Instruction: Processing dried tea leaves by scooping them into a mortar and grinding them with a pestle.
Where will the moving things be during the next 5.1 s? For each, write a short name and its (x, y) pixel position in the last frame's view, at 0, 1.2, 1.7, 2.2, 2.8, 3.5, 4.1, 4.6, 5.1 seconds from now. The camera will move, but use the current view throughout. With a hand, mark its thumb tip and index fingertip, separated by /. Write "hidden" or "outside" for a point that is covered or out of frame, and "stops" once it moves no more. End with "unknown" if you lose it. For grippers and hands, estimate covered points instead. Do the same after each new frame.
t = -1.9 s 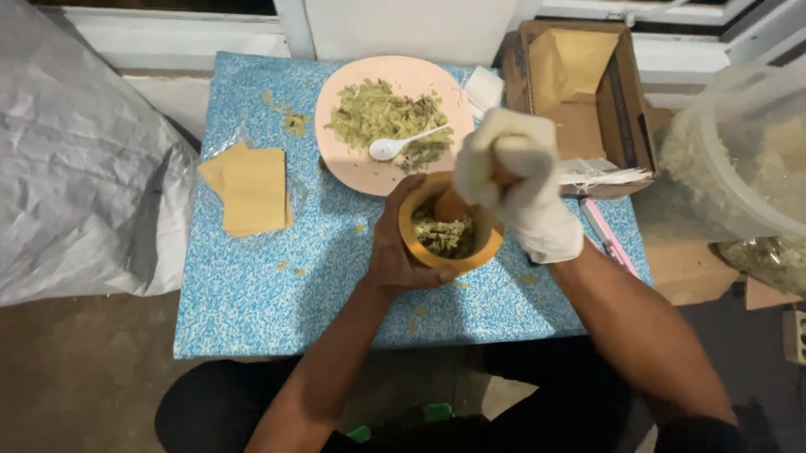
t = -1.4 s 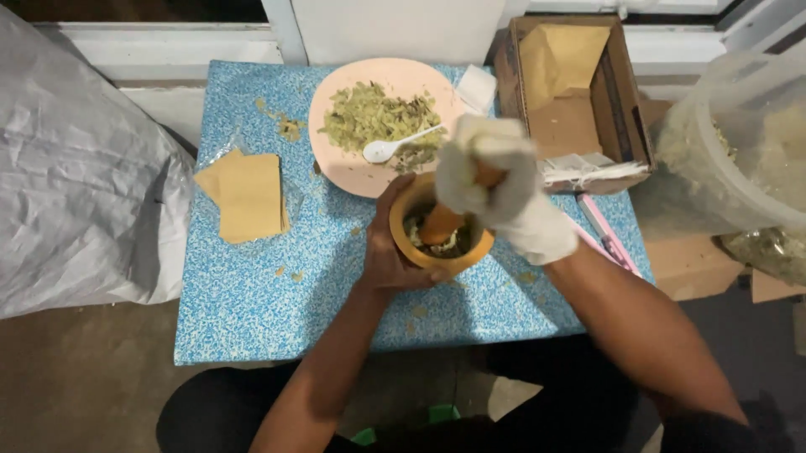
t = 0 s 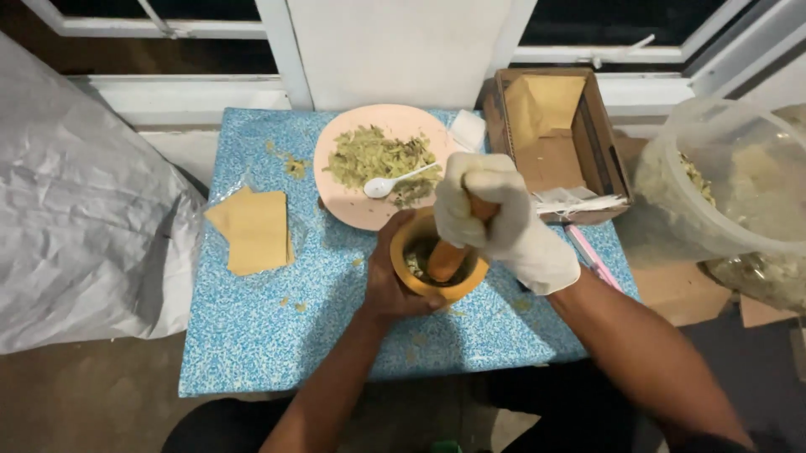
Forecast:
wooden pestle: (462, 234) (431, 234) (460, 224) (434, 238) (430, 228) (443, 238) (431, 242) (446, 225) (437, 235)
right hand: (461, 184)/(453, 209) (421, 206)/(414, 229) (482, 155)/(462, 195) (416, 217)/(415, 238) (397, 214)/(386, 219) (445, 196)/(438, 225) (396, 221)/(384, 235) (468, 177)/(454, 213) (411, 211)/(406, 232)

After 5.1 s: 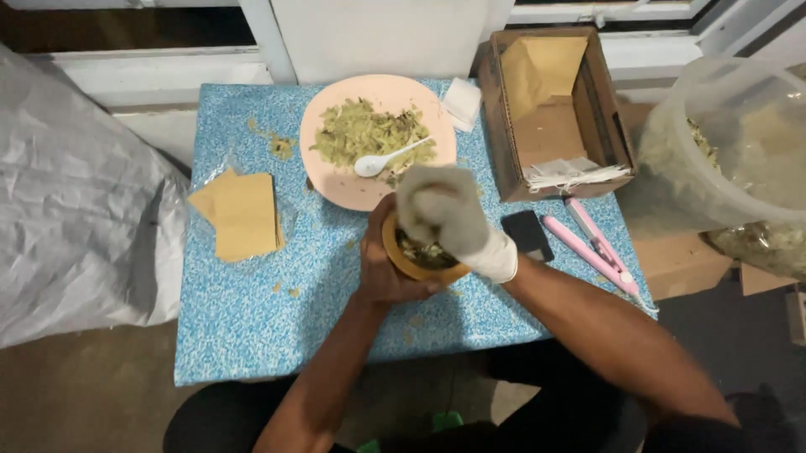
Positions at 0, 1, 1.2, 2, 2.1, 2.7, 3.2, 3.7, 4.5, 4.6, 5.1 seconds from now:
wooden pestle: (431, 220) (430, 216) (422, 223) (433, 210) (434, 217) (436, 214) (439, 223) (427, 211) (440, 233) (437, 233) (460, 187)
right hand: (402, 196)/(398, 217) (404, 199)/(378, 203) (408, 200)/(409, 228) (439, 169)/(428, 204) (443, 166)/(431, 202) (470, 158)/(444, 187) (433, 190)/(433, 211) (419, 198)/(422, 222) (436, 197)/(437, 227) (425, 198)/(431, 229) (478, 139)/(458, 173)

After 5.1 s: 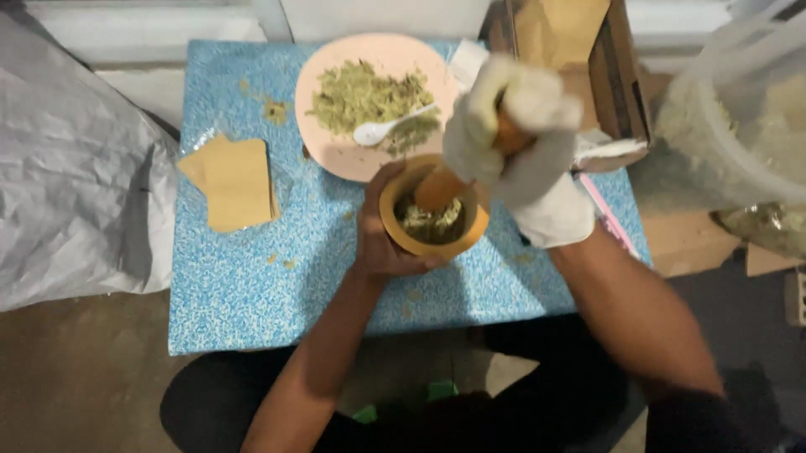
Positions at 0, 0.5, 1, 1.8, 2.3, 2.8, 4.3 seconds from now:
wooden pestle: (471, 164) (437, 206) (471, 175) (460, 195) (436, 187) (486, 183) (468, 198)
right hand: (494, 111)/(469, 149) (419, 172)/(417, 198) (494, 111)/(487, 151) (489, 146)/(466, 175) (436, 156)/(431, 192) (542, 105)/(512, 152) (463, 155)/(456, 188)

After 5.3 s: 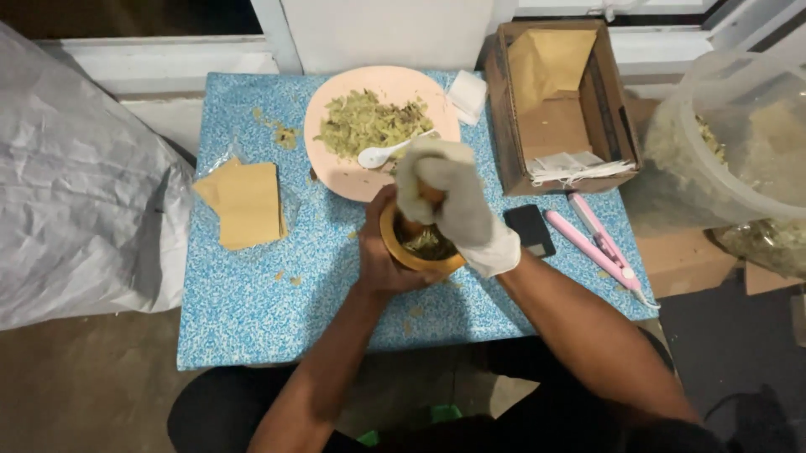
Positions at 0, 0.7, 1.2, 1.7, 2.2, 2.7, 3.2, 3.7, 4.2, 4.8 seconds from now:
wooden pestle: (423, 205) (437, 213) (452, 195) (433, 214) (432, 206) (448, 198) (420, 207) (454, 206) (445, 204) (435, 203)
right hand: (418, 171)/(415, 208) (442, 169)/(433, 201) (476, 145)/(464, 175) (436, 163)/(423, 195) (446, 163)/(431, 196) (449, 138)/(441, 179) (404, 171)/(401, 193) (453, 146)/(446, 180) (455, 153)/(439, 185) (450, 159)/(431, 193)

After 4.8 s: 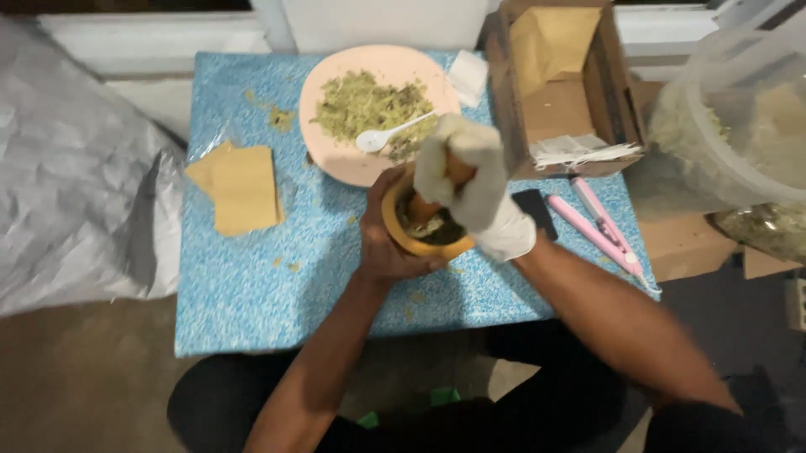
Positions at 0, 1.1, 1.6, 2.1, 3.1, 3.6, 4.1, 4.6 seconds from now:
wooden pestle: (440, 189) (455, 199) (433, 201) (432, 203) (459, 195) (429, 193) (437, 190) (462, 197)
right hand: (456, 143)/(436, 179) (463, 165)/(448, 189) (425, 166)/(426, 201) (408, 173)/(411, 202) (462, 138)/(450, 172) (411, 163)/(409, 193) (446, 149)/(435, 185) (441, 152)/(433, 185)

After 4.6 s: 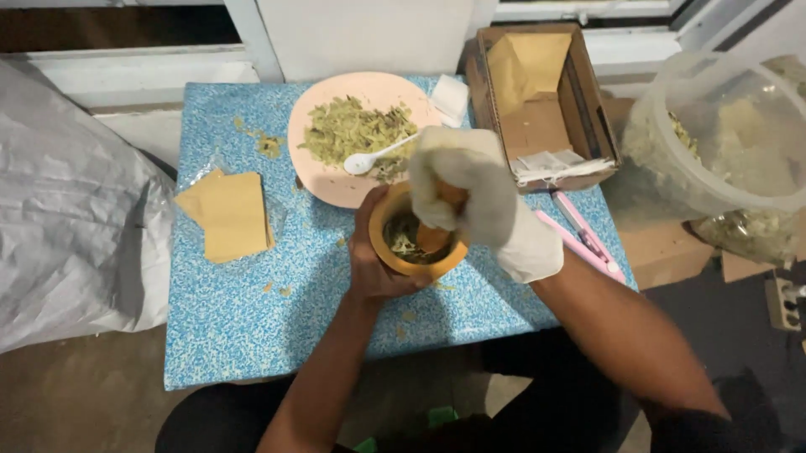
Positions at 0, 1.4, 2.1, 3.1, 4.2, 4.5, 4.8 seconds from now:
wooden pestle: (442, 215) (433, 227) (428, 213) (417, 211) (448, 210) (416, 222) (412, 213)
right hand: (419, 174)/(414, 205) (436, 177)/(432, 219) (442, 158)/(425, 201) (422, 152)/(412, 193) (467, 137)/(453, 173) (391, 175)/(396, 191) (407, 173)/(395, 202)

